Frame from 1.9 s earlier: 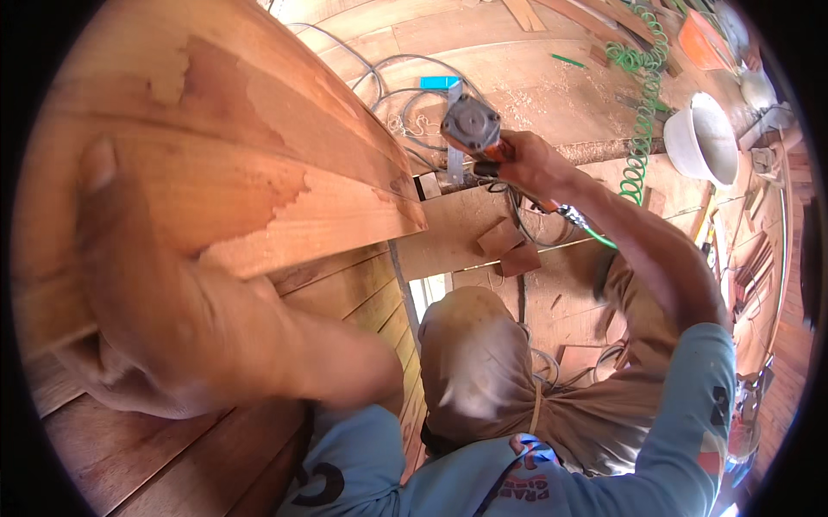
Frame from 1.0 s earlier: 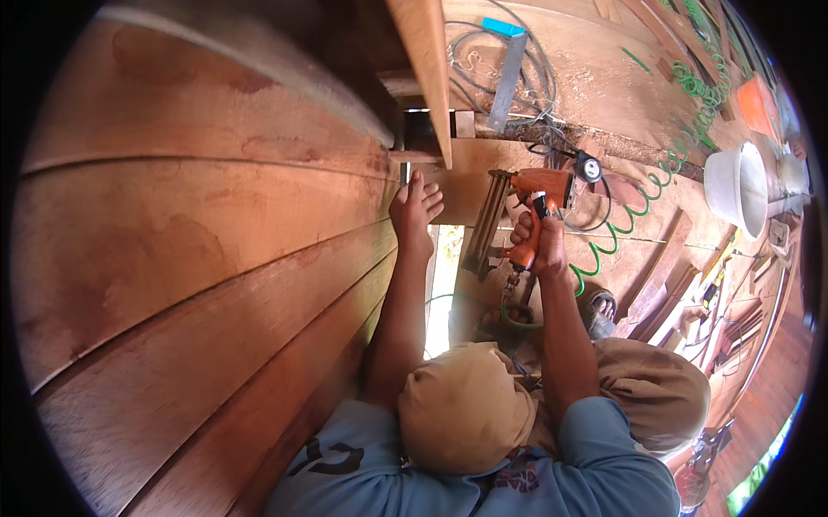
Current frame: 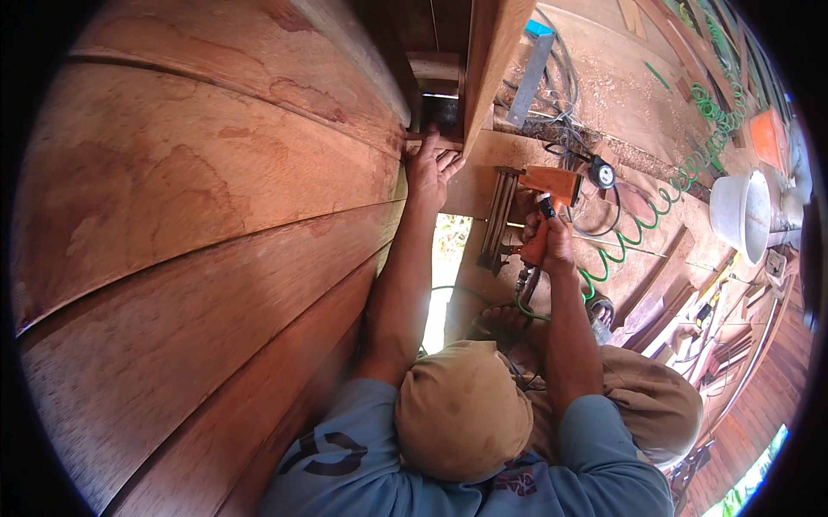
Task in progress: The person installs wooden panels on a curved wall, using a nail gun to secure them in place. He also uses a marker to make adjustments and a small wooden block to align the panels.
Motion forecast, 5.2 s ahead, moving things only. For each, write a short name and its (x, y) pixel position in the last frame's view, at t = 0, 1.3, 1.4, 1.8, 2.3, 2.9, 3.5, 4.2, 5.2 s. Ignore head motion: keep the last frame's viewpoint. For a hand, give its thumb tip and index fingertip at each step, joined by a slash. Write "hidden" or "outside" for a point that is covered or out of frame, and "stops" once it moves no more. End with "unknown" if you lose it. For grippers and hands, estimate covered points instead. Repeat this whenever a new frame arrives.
orange pneumatic nail gun: (541, 198) (543, 197) (543, 197) (543, 197) (547, 194) (573, 199) (625, 222) (571, 197) (571, 206)
left hand: (432, 127)/(435, 138) (432, 128)/(433, 135) (432, 127)/(431, 134) (433, 129)/(431, 134) (437, 127)/(432, 135) (502, 197)/(489, 193) (543, 213)/(549, 195) (464, 154)/(412, 136) (434, 137)/(428, 142)
right hand: (544, 215)/(541, 214) (544, 217)/(541, 215) (544, 217)/(541, 215) (546, 218)/(542, 214) (550, 210)/(545, 213) (579, 217)/(565, 209) (625, 230)/(615, 218) (574, 219)/(570, 217) (570, 226)/(564, 221)

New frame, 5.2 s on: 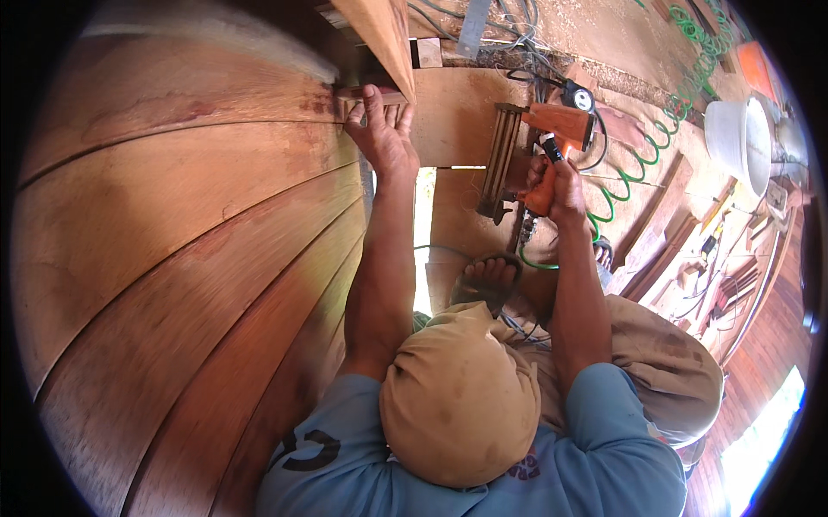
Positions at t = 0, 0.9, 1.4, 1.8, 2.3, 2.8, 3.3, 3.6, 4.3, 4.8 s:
small reddish wooden block: (380, 97) (380, 95) (402, 120) (448, 115) stops
left hand: (367, 90)/(368, 96) (368, 90)/(371, 90) (432, 119)/(386, 109) (416, 110)/(394, 109) (388, 76)/(398, 88) (386, 78)/(395, 85) (386, 74)/(393, 82) (382, 74)/(392, 80) (375, 79)/(381, 81) (377, 79)/(382, 80)
right hand: (550, 162)/(543, 157) (550, 158)/(545, 157) (555, 153)/(546, 157) stops

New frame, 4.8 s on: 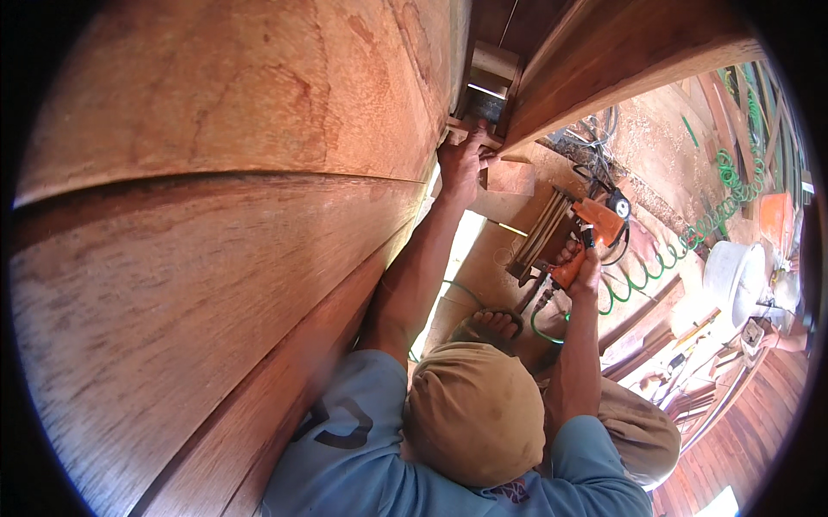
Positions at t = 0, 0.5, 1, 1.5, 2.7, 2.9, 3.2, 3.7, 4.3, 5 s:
small reddish wooden block: (510, 177) (510, 177) (510, 177) (507, 194) (473, 140) (471, 137) (469, 136) (465, 135) hidden hidden
left hand: (480, 123)/(477, 125) (481, 124)/(471, 127) (510, 200)/(507, 172) (517, 218)/(500, 191) (492, 158)/(462, 137) (494, 157)/(461, 138) (491, 153)/(459, 137) (475, 145)/(457, 135) (449, 140)/(438, 126) (450, 140)/(445, 130)

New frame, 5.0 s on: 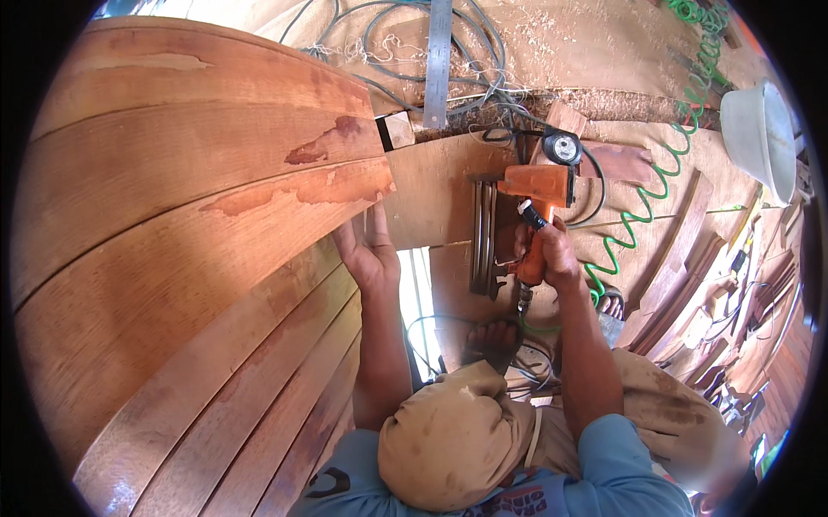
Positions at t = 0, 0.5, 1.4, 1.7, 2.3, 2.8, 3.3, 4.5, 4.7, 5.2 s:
orange pneumatic nail gun: (528, 196) (466, 222) (417, 234) (420, 229) (432, 223) (516, 191) (502, 188) (484, 191) (475, 187) (464, 190)
small reddish wooden block: hidden hidden (335, 208) (340, 208) (341, 208) (402, 233) (392, 243) stops
left hand: (333, 215)/(335, 196) (334, 210)/(342, 189) (350, 200)/(355, 187) (351, 199)/(354, 189) (356, 194)/(360, 187) (432, 213)/(409, 207) (361, 200)/(378, 193) (354, 170)/(365, 165) (352, 172)/(361, 163) (346, 176)/(356, 168)
right hand: (536, 222)/(527, 220) (476, 263)/(468, 239) (419, 272)/(432, 259) (423, 267)/(438, 259) (432, 264)/(437, 249) (520, 223)/(514, 205) (515, 211)/(490, 201) (499, 206)/(470, 194) (488, 205)/(457, 192) (484, 207)/(450, 196)

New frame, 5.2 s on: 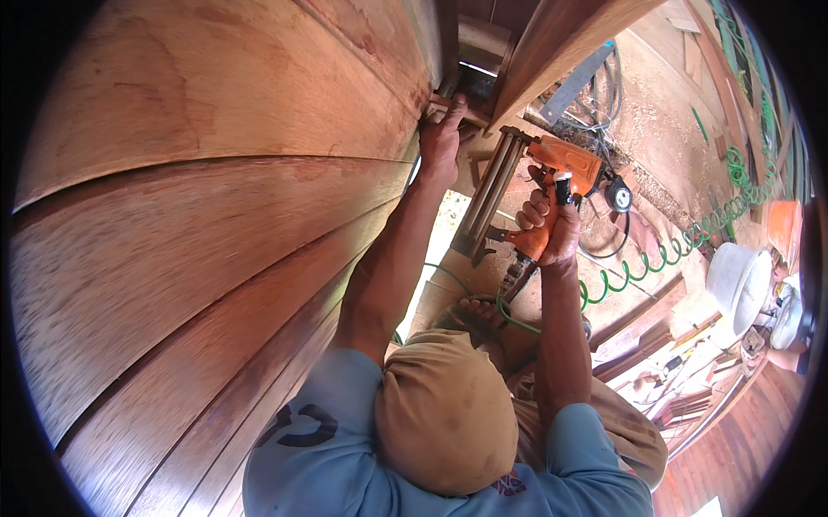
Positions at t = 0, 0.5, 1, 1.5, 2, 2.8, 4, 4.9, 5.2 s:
left hand: (460, 99)/(460, 101) (461, 99)/(459, 101) (461, 97)/(459, 98) (460, 98)/(459, 98) (459, 97)/(459, 102) (467, 102)/(470, 106) (438, 110)/(446, 105) stops

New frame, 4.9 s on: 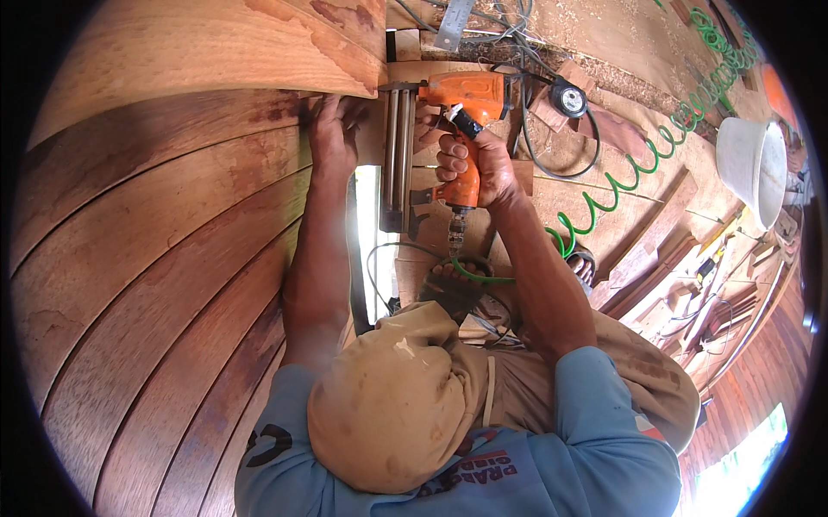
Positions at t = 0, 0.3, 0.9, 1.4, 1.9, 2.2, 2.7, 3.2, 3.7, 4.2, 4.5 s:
orange pneumatic nail gun: (455, 106) (457, 103) (508, 81) (509, 49) stops
small reddish wooden block: (426, 129) (426, 129) (426, 129) (426, 129) (426, 129) (426, 129) (426, 129) (426, 129) (422, 122) (388, 161) hidden
left hand: (332, 93)/(341, 82) (331, 93)/(343, 83) (348, 87)/(365, 81) (341, 82)/(348, 75) (345, 79)/(356, 79) (350, 78)/(357, 76) (353, 78)/(362, 74) (346, 85)/(362, 80) (436, 144)/(419, 106) (397, 178)/(381, 139) unknown
right hand: (471, 123)/(433, 123) (477, 126)/(435, 120) (521, 95)/(491, 93) (531, 59)/(521, 66) (539, 63)/(541, 48) (546, 64)/(545, 44) (584, 176)/(579, 150) (508, 200)/(496, 180) (511, 204)/(492, 171) (512, 162)/(509, 149) (512, 126)/(503, 114)

